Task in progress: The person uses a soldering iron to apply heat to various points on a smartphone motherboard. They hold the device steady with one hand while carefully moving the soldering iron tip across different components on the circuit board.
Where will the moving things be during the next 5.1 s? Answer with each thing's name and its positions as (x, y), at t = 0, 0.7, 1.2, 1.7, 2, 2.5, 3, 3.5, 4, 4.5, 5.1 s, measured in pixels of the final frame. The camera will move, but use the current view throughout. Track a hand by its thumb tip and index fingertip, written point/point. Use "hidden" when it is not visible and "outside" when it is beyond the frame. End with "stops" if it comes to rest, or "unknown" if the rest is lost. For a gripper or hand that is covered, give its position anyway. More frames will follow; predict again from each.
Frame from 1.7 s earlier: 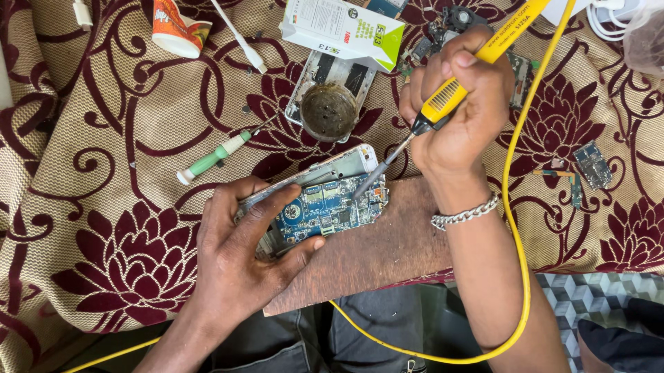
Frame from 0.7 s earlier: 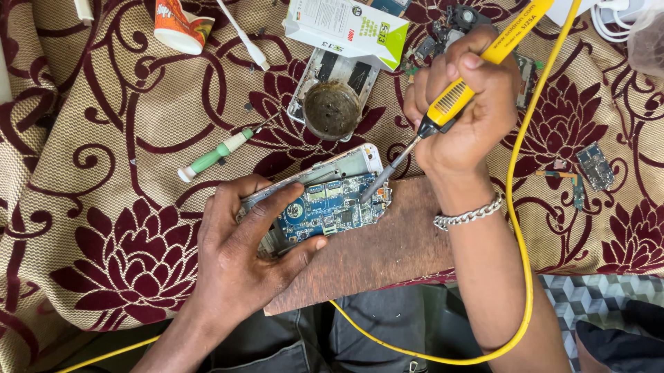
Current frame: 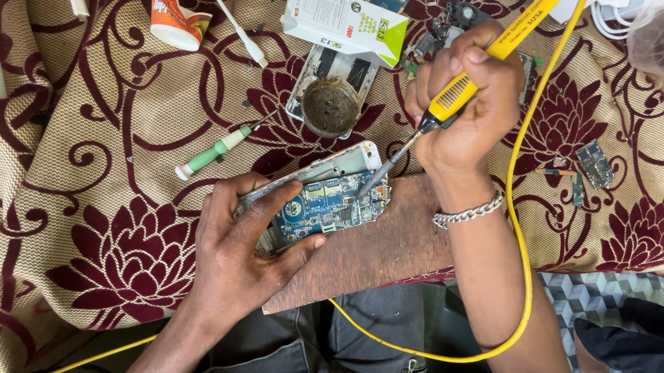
right hand: (482, 52)/(461, 75) (478, 53)/(455, 81) (473, 54)/(452, 79) (472, 56)/(455, 79) (476, 54)/(458, 80) (476, 56)/(460, 78) (477, 54)/(458, 76) (482, 54)/(460, 75) (487, 48)/(460, 75) (477, 49)/(449, 76) (463, 52)/(443, 77)

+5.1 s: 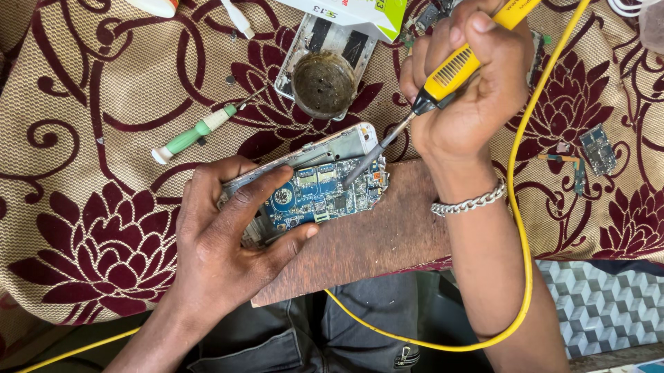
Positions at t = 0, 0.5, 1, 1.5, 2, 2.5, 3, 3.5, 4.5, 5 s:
yellow soldering iron: (452, 72) (447, 72) (464, 68) (466, 69) (469, 69) (480, 73) (469, 71) (465, 67) (458, 70) (468, 64)
right hand: (485, 22)/(458, 51) (479, 23)/(459, 44) (504, 14)/(468, 58) (505, 17)/(470, 52) (508, 18)/(473, 51) (524, 23)/(486, 56) (517, 15)/(473, 56) (514, 13)/(470, 55) (499, 16)/(465, 52) (514, 8)/(472, 52)

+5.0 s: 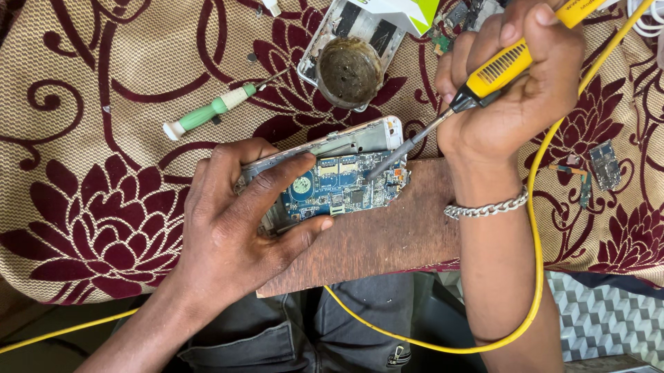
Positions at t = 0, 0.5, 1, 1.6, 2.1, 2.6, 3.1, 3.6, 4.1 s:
yellow soldering iron: (499, 68) (492, 67) (484, 68) (479, 71) (487, 70) (497, 70) (503, 70) stops
right hand: (555, 15)/(504, 56) (548, 17)/(499, 54) (545, 15)/(492, 55) (526, 10)/(493, 48) (538, 9)/(512, 35) (544, 13)/(519, 44) (550, 20)/(523, 46) (563, 19)/(531, 41) (561, 19)/(531, 40)

